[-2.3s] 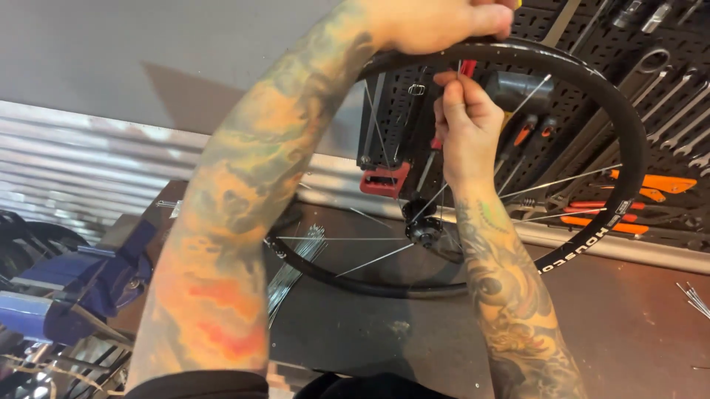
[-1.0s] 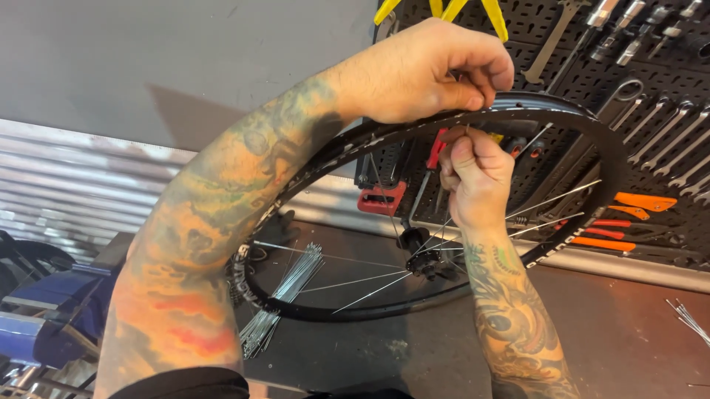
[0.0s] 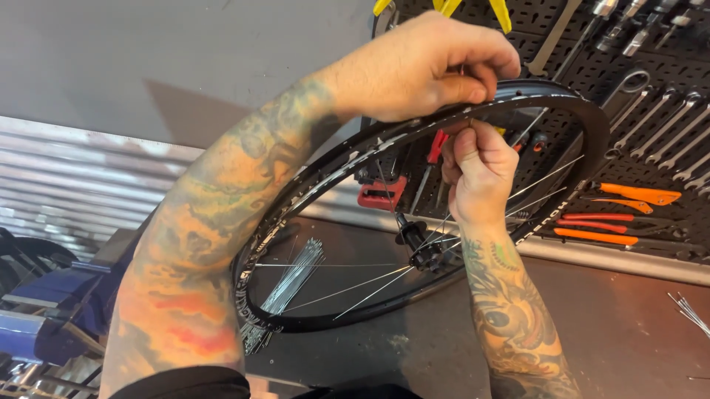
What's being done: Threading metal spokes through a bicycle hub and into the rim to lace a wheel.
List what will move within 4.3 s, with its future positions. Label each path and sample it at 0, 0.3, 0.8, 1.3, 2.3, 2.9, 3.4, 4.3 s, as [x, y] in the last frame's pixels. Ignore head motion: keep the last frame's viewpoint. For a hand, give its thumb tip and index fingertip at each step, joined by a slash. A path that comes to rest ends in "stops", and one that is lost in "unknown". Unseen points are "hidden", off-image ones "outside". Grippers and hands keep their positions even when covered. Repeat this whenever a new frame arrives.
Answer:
left hand: [483, 91]/[511, 78] [481, 89]/[514, 70] [471, 85]/[513, 64] [462, 83]/[505, 71] [481, 93]/[508, 72] [491, 88]/[481, 87] [496, 89]/[491, 89] [482, 92]/[491, 79]
right hand: [463, 130]/[451, 138] [463, 128]/[447, 132] [464, 124]/[447, 129] [461, 126]/[445, 130] [467, 125]/[456, 135] [472, 120]/[471, 147] [477, 120]/[466, 137] [472, 121]/[459, 123]

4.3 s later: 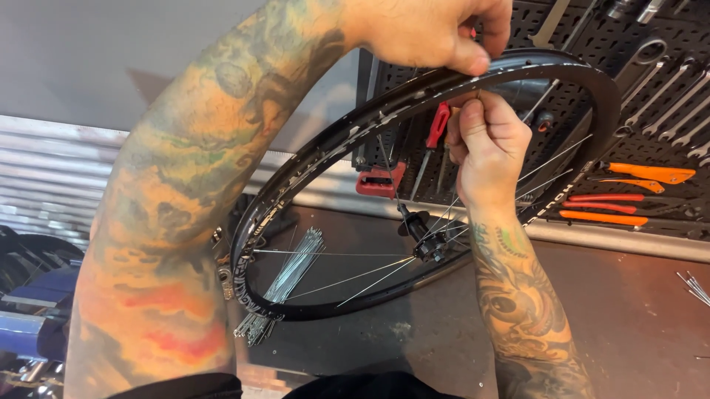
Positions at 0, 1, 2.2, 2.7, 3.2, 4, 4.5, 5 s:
black bicycle wheel, partly laced: [426, 235] [429, 235] [434, 241] [426, 238] [418, 228] [448, 245] [450, 270] [404, 357]
left hand: [480, 70]/[490, 54] [472, 62]/[491, 55] [446, 96]/[472, 69] [448, 85]/[460, 72] [425, 76]/[408, 84] [455, 261]/[438, 225] [476, 309]/[447, 265] [422, 398]/[406, 349]
right hand: [470, 102]/[456, 104] [468, 100]/[451, 100] [462, 104]/[446, 101] [467, 76]/[453, 80] [621, 51]/[614, 28] [666, 138]/[676, 129] [659, 282]/[633, 292] [614, 370]/[599, 391]

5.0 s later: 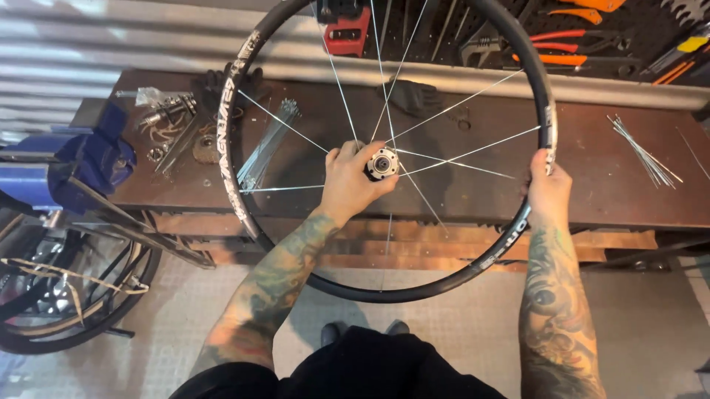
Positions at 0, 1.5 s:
black bicycle wheel, partly laced: [382, 164] [427, 225]
left hand: [397, 180]/[382, 145] [446, 242]/[442, 218]
right hand: [541, 149]/[529, 170] [558, 231]/[539, 241]

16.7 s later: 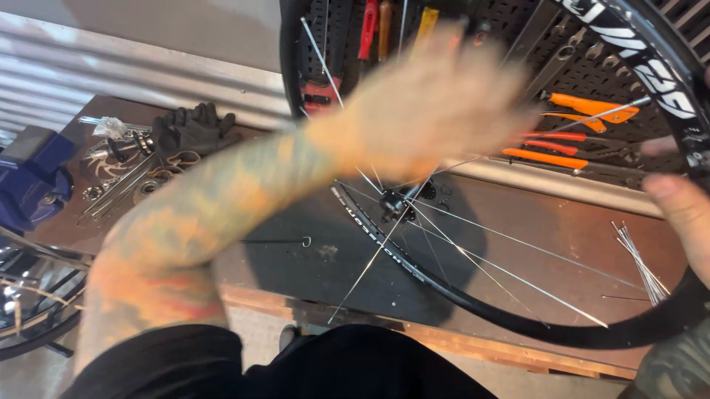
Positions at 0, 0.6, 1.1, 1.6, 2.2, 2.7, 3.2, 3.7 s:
black bicycle wheel, partly laced: [399, 201] [404, 186] [404, 182] [408, 174] [416, 170] [414, 166] [410, 164] [416, 169]
left hand: [472, 152]/[532, 116] [349, 257]/[361, 247] [402, 95]/[403, 103] [447, 89]/[432, 110] [438, 86]/[437, 54] [458, 73]/[477, 38] [456, 51]/outside [415, 32]/[420, 37]

